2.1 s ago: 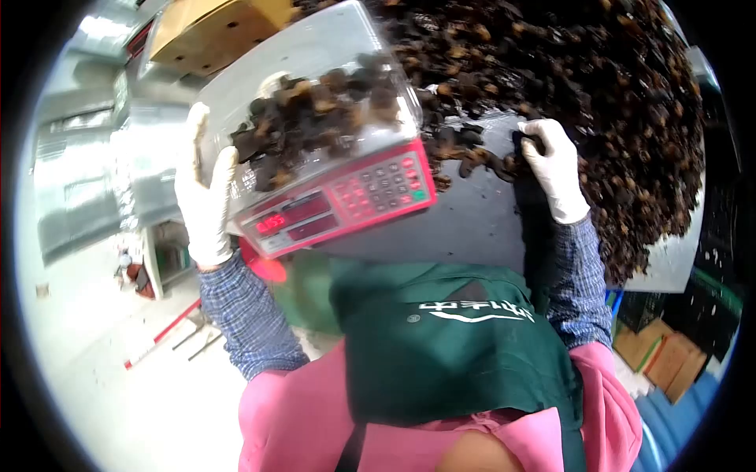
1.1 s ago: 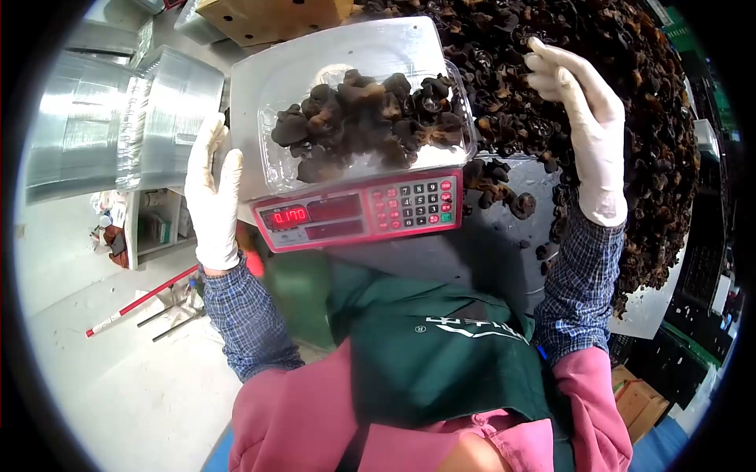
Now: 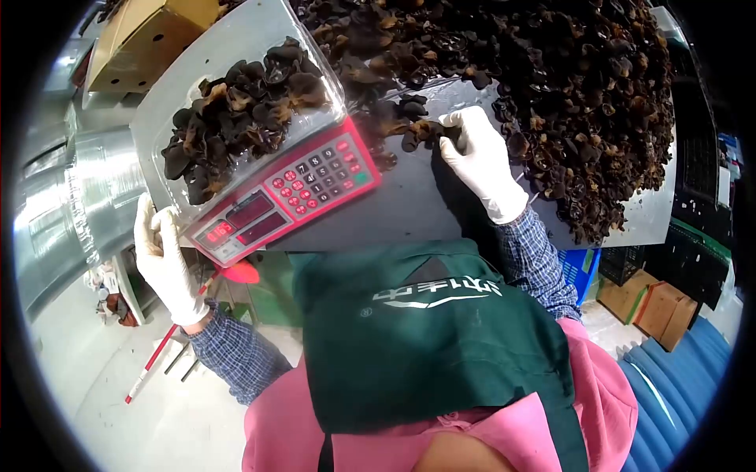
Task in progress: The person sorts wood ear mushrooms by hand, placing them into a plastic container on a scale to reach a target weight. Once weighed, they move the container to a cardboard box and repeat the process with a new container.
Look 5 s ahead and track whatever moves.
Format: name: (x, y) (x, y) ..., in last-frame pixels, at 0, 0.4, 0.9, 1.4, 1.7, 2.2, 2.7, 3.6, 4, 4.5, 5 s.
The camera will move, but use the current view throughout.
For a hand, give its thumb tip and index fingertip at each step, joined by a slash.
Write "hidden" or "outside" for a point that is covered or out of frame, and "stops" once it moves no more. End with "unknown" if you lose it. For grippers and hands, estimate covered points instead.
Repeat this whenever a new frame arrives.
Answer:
clear plastic container: (246, 118) (246, 118) (246, 118) (246, 118) (246, 121) (241, 122) (241, 122) (241, 122) (241, 122) (241, 122) (187, 105)
few wood ear mushrooms: (435, 132) (418, 119) (200, 138) (152, 154) hidden hidden hidden hidden hidden hidden hidden
left hand: (166, 217)/(146, 196) (164, 216)/(144, 197) (161, 227)/(138, 211) (184, 219)/(143, 196) (166, 230)/(144, 216) (153, 229)/(151, 227) (177, 206)/(167, 203) (236, 227)/(192, 194) (202, 168)/(174, 127) (153, 215)/(151, 200) (136, 181)/(135, 173)
right hand: (442, 146)/(445, 115) (419, 127)/(418, 97) (233, 141)/(192, 112) (182, 134)/(146, 129) (248, 91)/(221, 71) (297, 80)/(277, 57) (307, 107)/(281, 81) (545, 258)/(543, 258) (534, 237)/(538, 203) (336, 71)/(335, 66) (261, 48)/(274, 38)

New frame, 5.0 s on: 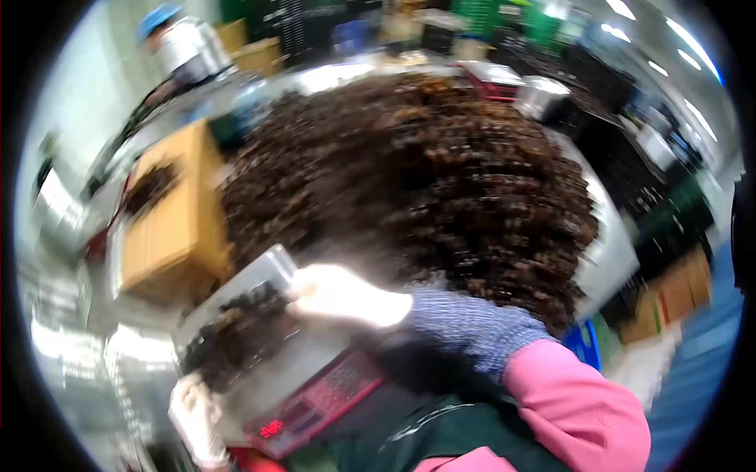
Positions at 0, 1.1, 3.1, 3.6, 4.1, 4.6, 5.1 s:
clear plastic container: (239, 336) (152, 189) stops
clear plastic container: hidden hidden hidden hidden hidden (130, 389) (273, 345)
left hand: (198, 384)/(195, 378) (105, 246)/(110, 240) unknown
right hand: (294, 307)/(298, 299) (181, 195)/(187, 195) unknown

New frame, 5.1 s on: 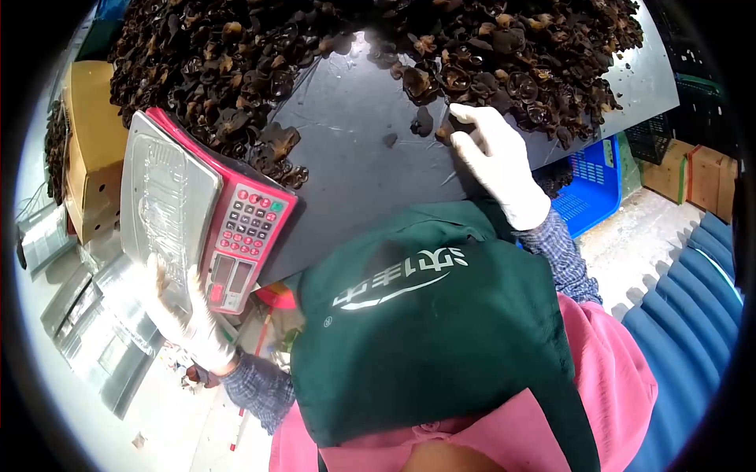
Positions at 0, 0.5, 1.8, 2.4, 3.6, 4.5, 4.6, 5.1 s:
double handful of wood ear mushrooms: hidden hidden (388, 115) (382, 112) (377, 142) stops
left hand: (192, 266)/(165, 256) (473, 199)/(478, 180) (407, 186)/(329, 118) (411, 183)/(334, 115) (396, 182)/(322, 115) (376, 173)/(316, 120) stops
right hand: (458, 136)/(456, 109) (448, 126)/(442, 100) (490, 172)/(506, 132) (413, 155)/(415, 105) (433, 119)/(421, 87) (405, 3)/outside (394, 60)/(373, 42) (466, 145)/(445, 128)

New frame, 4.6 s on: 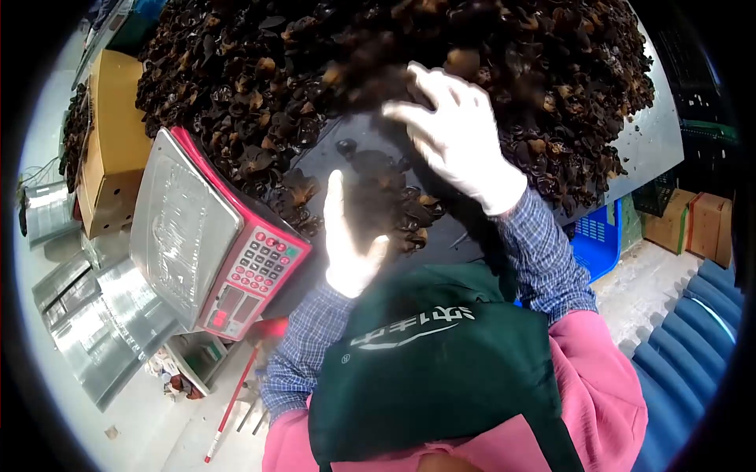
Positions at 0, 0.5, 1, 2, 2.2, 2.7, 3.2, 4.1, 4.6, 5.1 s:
double handful of wood ear mushrooms: (387, 203) (387, 203) (387, 203) (392, 217) (398, 200) (403, 224) (391, 209) (174, 229) (186, 218) (188, 234)
left hand: (390, 236)/(338, 175) (391, 238)/(338, 176) (386, 218)/(342, 166) (403, 261)/(347, 197) (406, 242)/(362, 170) (404, 256)/(378, 196) (395, 230)/(373, 178) (190, 271)/(130, 251) (187, 242)/(147, 232) (146, 318)/(131, 308)
right hand: (420, 127)/(402, 108) (476, 215)/(459, 199) (453, 169)/(469, 127) (427, 253)/(441, 188) (415, 241)/(420, 168) (423, 251)/(417, 196) (385, 227)/(364, 181) (167, 210)/(133, 205) (172, 212)/(147, 195) (237, 167)/(210, 134)

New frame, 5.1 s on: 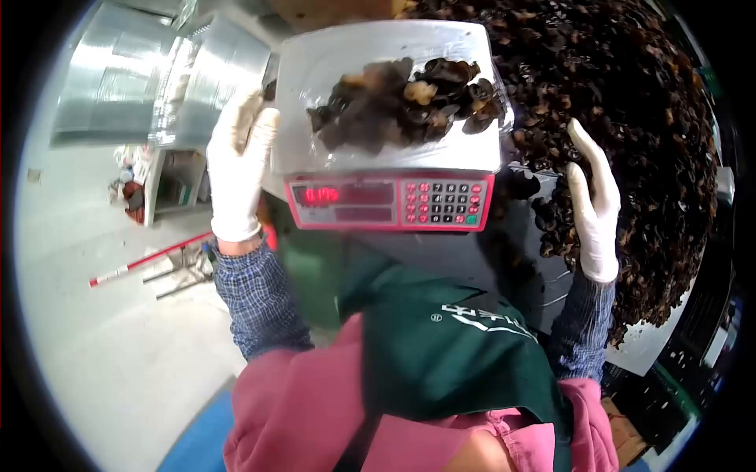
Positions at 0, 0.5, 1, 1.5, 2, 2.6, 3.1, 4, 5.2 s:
clear plastic container: (406, 109) (406, 109) (406, 109) (406, 109) (406, 109) (406, 109) (413, 109) outside hidden
double handful of wood ear mushrooms: (402, 106) (402, 106) (402, 106) (402, 106) (402, 106) (402, 106) (411, 107) outside hidden
wood ear mushroom pieces: (508, 254) (508, 254) (520, 254) (508, 270) (320, 119) (332, 121) hidden hidden hidden
left hand: (279, 113)/(258, 82) (283, 143)/(269, 121) (309, 138)/(301, 109) (297, 150)/(284, 122) (280, 161)/(260, 131) (278, 155)/(260, 129) (313, 139)/(323, 115) (263, 24)/(267, 20) (167, 96)/(167, 102)
right hand: (568, 164)/(575, 127) (559, 269)/(564, 248) (499, 269)/(525, 232) (513, 267)/(513, 256) (343, 125)/(324, 99) (552, 108)/(546, 92) (529, 117)/(521, 107) outside/(479, 2) (657, 231)/(647, 210)

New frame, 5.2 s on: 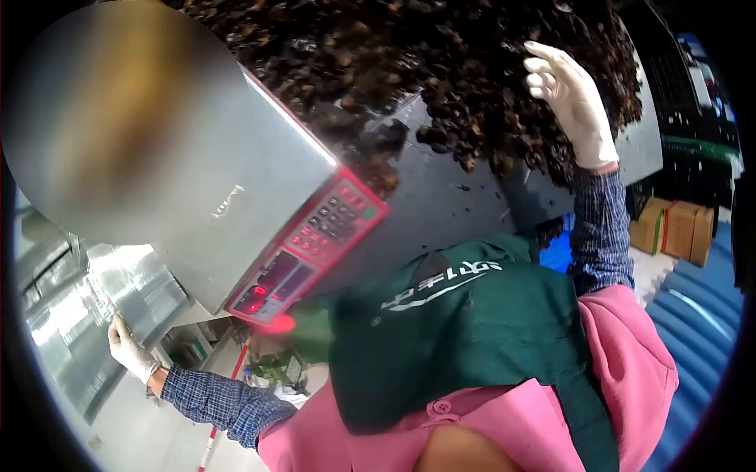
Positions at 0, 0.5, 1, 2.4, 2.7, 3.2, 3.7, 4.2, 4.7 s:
clear plastic container: (128, 295) (179, 243) (209, 170) stops
left hand: (116, 317)/(120, 319) (194, 249)/(180, 238) (432, 194)/(442, 181) (471, 116)/(473, 102) (468, 123)/(471, 101) (473, 157)/(478, 129) (467, 155)/(475, 126) (460, 152)/(471, 123) (454, 146)/(457, 118)
right hand: (553, 57)/(525, 46) (547, 176)/(540, 163) (488, 204)/(488, 190) (443, 228)/(437, 194) (505, 217)/(516, 179) (580, 159)/(591, 144) (598, 232)/(600, 226) (591, 156)/(593, 149) (598, 208)/(599, 198)

